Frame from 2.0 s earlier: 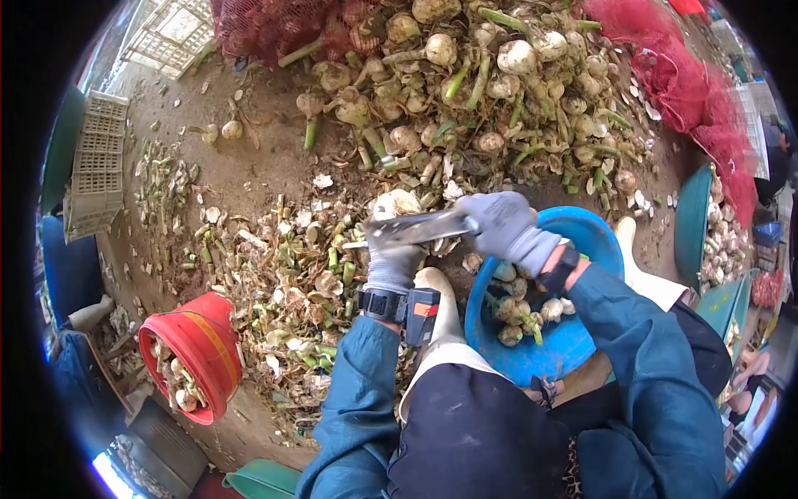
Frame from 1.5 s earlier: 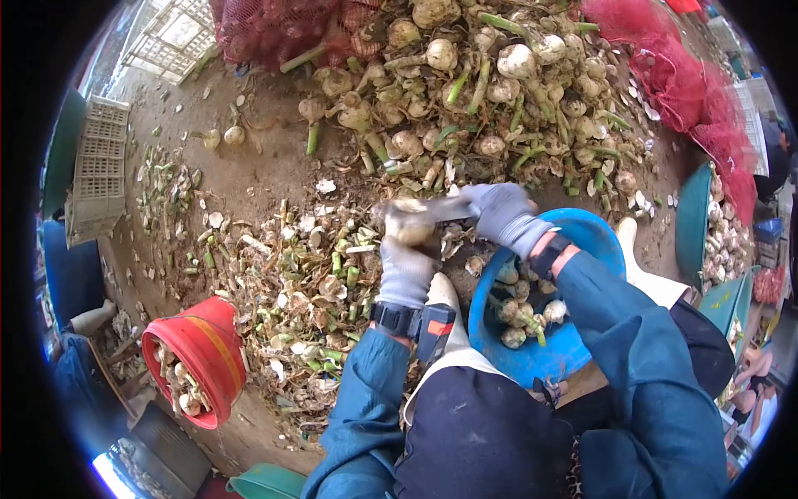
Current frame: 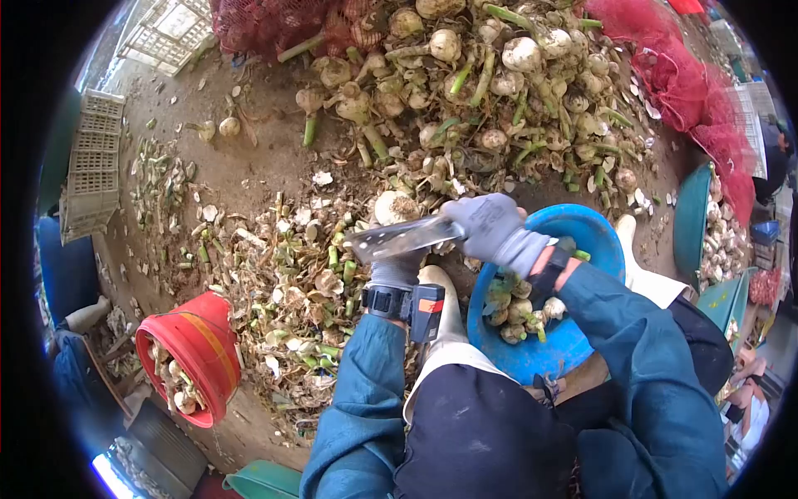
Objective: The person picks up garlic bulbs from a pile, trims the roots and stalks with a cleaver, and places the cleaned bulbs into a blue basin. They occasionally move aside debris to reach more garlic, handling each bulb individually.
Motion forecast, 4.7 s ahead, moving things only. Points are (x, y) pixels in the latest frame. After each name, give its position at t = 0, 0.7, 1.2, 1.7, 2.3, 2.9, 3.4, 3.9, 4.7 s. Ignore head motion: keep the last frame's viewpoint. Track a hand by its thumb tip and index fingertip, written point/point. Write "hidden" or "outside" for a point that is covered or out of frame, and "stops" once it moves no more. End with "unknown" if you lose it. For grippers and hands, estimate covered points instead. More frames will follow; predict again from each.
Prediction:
steel cleaver: (401, 237) (483, 163) (473, 149) (384, 223) (419, 229) (460, 123) (539, 158) hidden hidden
garlic bulb with pale stalk: (395, 210) (501, 308) hidden hidden hidden hidden hidden hidden hidden
garlic bulb with thick green stalk: (353, 104) (353, 104) (361, 135) (387, 204) (410, 215) (438, 209) (522, 300) hidden hidden
cream garlic bulb: (445, 45) (445, 45) (445, 45) (445, 45) (445, 45) (445, 45) (445, 45) (445, 45) (397, 145)
left hand: (407, 217)/(409, 205) (474, 248)/(480, 224) (364, 169)/(352, 160) (418, 231)/(412, 212) (433, 239)/(421, 224) (412, 194)/(421, 187) (456, 154)/(449, 145) (415, 129)/(404, 122) (387, 202)/(370, 179)
right hand: (463, 235)/(456, 219) (519, 184)/(523, 178) (497, 190)/(503, 184) (450, 227)/(446, 211) (472, 224)/(464, 207) (464, 182)/(456, 180) (563, 195)/(563, 190) (561, 189)/(564, 186) (565, 182)/(568, 182)

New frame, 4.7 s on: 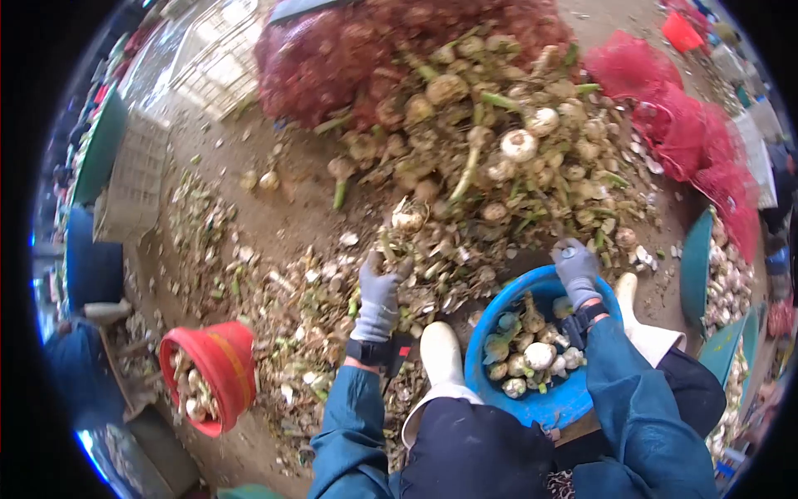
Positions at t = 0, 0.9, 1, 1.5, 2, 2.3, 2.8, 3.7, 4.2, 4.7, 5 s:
steel cleaver: hidden (547, 221) (551, 224) (547, 221) (523, 217) (436, 244) (393, 285) (461, 251) (512, 226) (415, 255) (477, 234)
dirty garlic bulb: (362, 146) (362, 146) (362, 146) (362, 146) (386, 178) (421, 253) (409, 265) (441, 290) hidden hidden hidden
small brown garlic bulb: hidden hidden hidden hidden hidden (361, 184) (361, 184) (361, 184) (375, 228) (392, 279) (370, 282)
left hand: (398, 264)/(385, 244) (354, 154)/(337, 139) (348, 155)/(330, 145) (354, 176)/(343, 171) (376, 201)/(370, 184) (421, 280)/(406, 249) (426, 284)/(421, 268) (434, 270)/(445, 270) (371, 196)/(378, 170) (391, 266)/(396, 265) (383, 273)/(379, 268)
right hand: (558, 247)/(561, 247) (555, 250)/(558, 248) (555, 250)/(558, 248) (554, 250)/(557, 247) (533, 251)/(538, 249) (460, 278)/(468, 269) (444, 288)/(440, 277) (478, 262)/(474, 259) (532, 261)/(533, 258) (451, 268)/(450, 262) (507, 258)/(509, 254)

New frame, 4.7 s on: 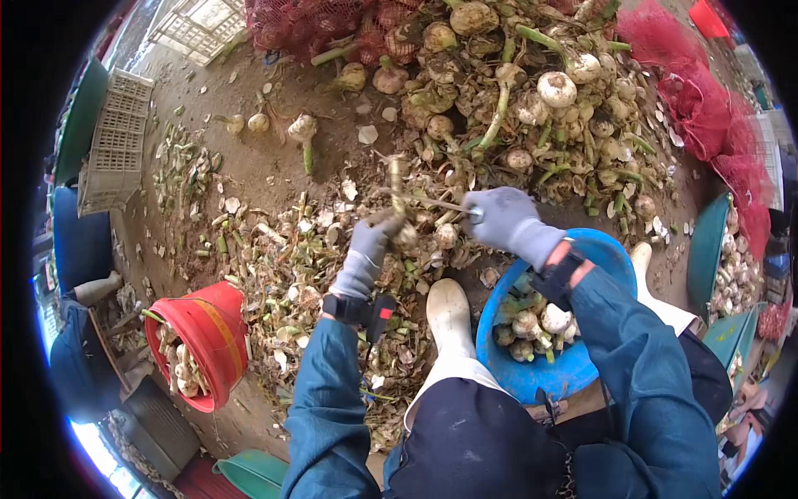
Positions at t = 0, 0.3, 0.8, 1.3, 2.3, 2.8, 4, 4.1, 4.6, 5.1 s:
steel cleaver: (430, 203) (500, 184) (401, 252) (508, 164) (427, 224) (515, 169) (541, 187) (520, 179) (428, 226) (500, 174)
small brown garlic bulb: (401, 232) (376, 235) (432, 269) (499, 309) hidden hidden hidden hidden hidden hidden
tan garlic bulb: (439, 127) (439, 127) (439, 127) (439, 127) (422, 206) (432, 243) hidden hidden hidden hidden
large white garlic bulb: hidden hidden hidden hidden hidden hidden (459, 158) (450, 139) (411, 208) (421, 229)
left hand: (400, 216)/(405, 214) (391, 224)/(386, 218) (411, 237)/(416, 224) (478, 253)/(481, 233) (432, 228)/(432, 215) (471, 250)/(459, 220) (446, 155)/(434, 148) (431, 180)/(427, 172) (436, 237)/(422, 221) (454, 244)/(442, 221)
right hand: (472, 221)/(470, 214) (533, 214)/(533, 209) (461, 252)/(460, 236) (540, 206)/(544, 200) (485, 236)/(484, 225) (521, 215)/(525, 214) (564, 228)/(564, 226) (545, 224)/(548, 221) (478, 241)/(478, 229) (536, 204)/(534, 200)

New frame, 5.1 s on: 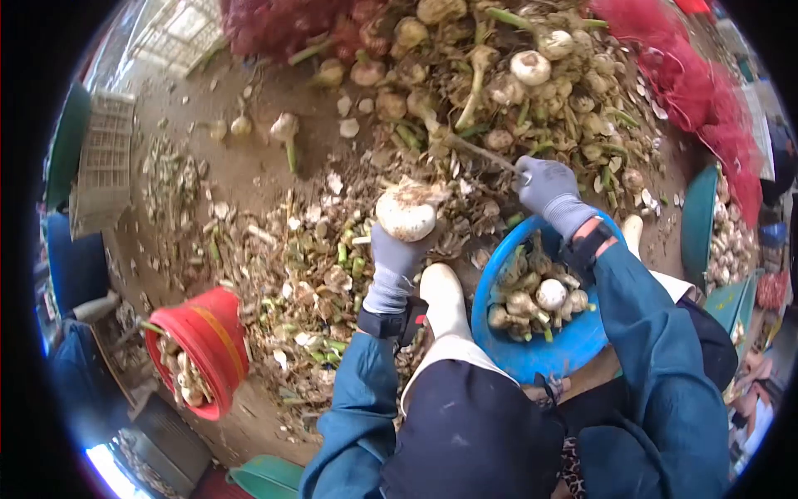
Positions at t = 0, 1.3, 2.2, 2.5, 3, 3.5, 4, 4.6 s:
steel cleaver: (481, 153) (422, 137) (449, 149) (426, 195) (412, 205) (486, 153) (419, 148) (484, 144)
large white garlic bulb: (405, 213) (430, 210) hidden hidden hidden hidden hidden hidden
large cream garlic bulb: hidden hidden (405, 172) (392, 195) (411, 210) (362, 254) (420, 212) (537, 278)
left hand: (440, 226)/(426, 203) (408, 194)/(426, 186) (415, 216)/(398, 193) (403, 212)/(392, 190) (435, 223)/(419, 207) (397, 239)/(383, 217) (397, 201)/(423, 193) (370, 140)/(346, 116)
right hand: (519, 180)/(517, 177) (455, 188)/(451, 178) (478, 191)/(484, 188) (477, 213)/(476, 204) (465, 209)/(461, 198) (505, 172)/(501, 165) (448, 188)/(441, 179) (516, 184)/(516, 173)

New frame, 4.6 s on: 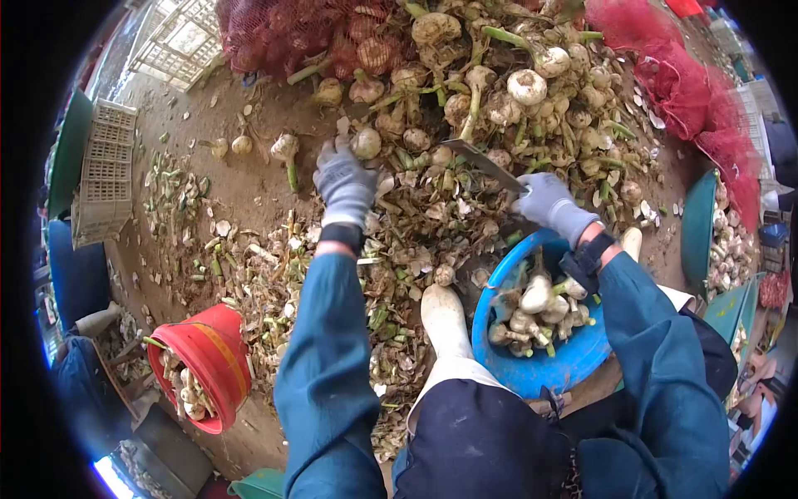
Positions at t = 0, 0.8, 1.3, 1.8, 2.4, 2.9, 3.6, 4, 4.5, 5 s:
steel cleaver: (483, 165) (393, 239) (410, 242) (456, 147) (464, 189) (511, 176) (448, 224) (406, 256) (487, 174) (449, 162)
pinkish garlic bulb with green stalk: (284, 147) (284, 147) (284, 147) (284, 147) (284, 147) (284, 147) (284, 147) (284, 147) (284, 147) (321, 155)
round garlic bulb with stalk: (365, 143) (403, 220) (414, 234) (373, 261) (422, 260) (541, 359) (541, 359) (541, 359) (541, 359) hidden
small stalkless garlic bulb: (444, 274) (444, 274) (444, 274) (444, 274) (444, 274) (432, 265) (414, 251) (408, 231) (500, 315) hidden
left hand: (369, 162)/(345, 138) (432, 239)/(427, 224) (447, 248)/(445, 236) (379, 248)/(372, 223) (424, 238)/(433, 223) (436, 281)/(441, 261) (402, 231)/(410, 224) (389, 235)/(411, 228) (494, 294)/(499, 272) (330, 178)/(333, 179)
right hand: (514, 204)/(514, 193) (454, 243)/(452, 230) (465, 243)/(461, 229) (467, 194)/(471, 193) (510, 202)/(505, 199) (532, 214)/(536, 200) (520, 217)/(520, 213) (467, 254)/(458, 238) (515, 194)/(515, 188) (476, 202)/(483, 196)

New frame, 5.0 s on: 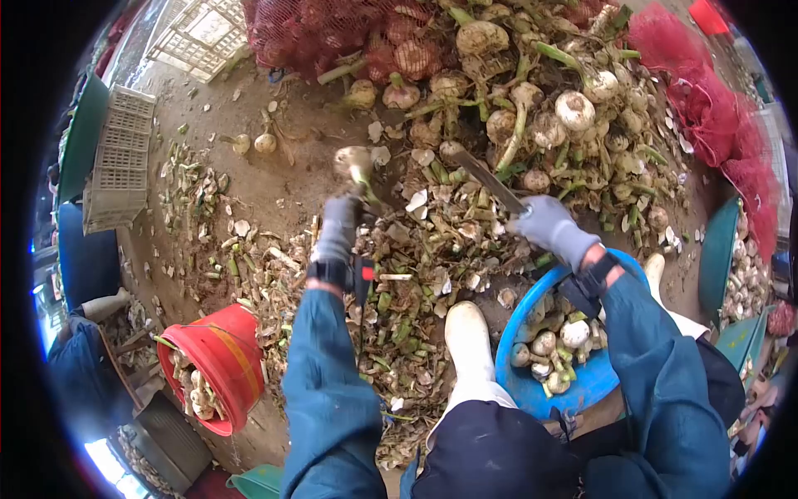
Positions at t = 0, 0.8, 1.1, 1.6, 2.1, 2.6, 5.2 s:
steel cleaver: (487, 181) (427, 276) (440, 269) (499, 164) (583, 194) (591, 190) (500, 209)
pinkish garlic bulb with green stalk: (353, 163) (440, 259) (449, 273) (486, 272) (579, 341) stops
left hand: (361, 187)/(363, 188) (462, 273)/(456, 256) (471, 275)/(460, 263) (440, 253)/(446, 243) (557, 300)/(562, 271) (357, 247)/(347, 227) (458, 273)/(456, 256)
right hand: (513, 225)/(519, 218) (490, 286)/(485, 269) (502, 275)/(495, 259) (488, 234)/(482, 229) (596, 239)/(593, 231) (595, 237)/(594, 232) (539, 235)/(535, 225)

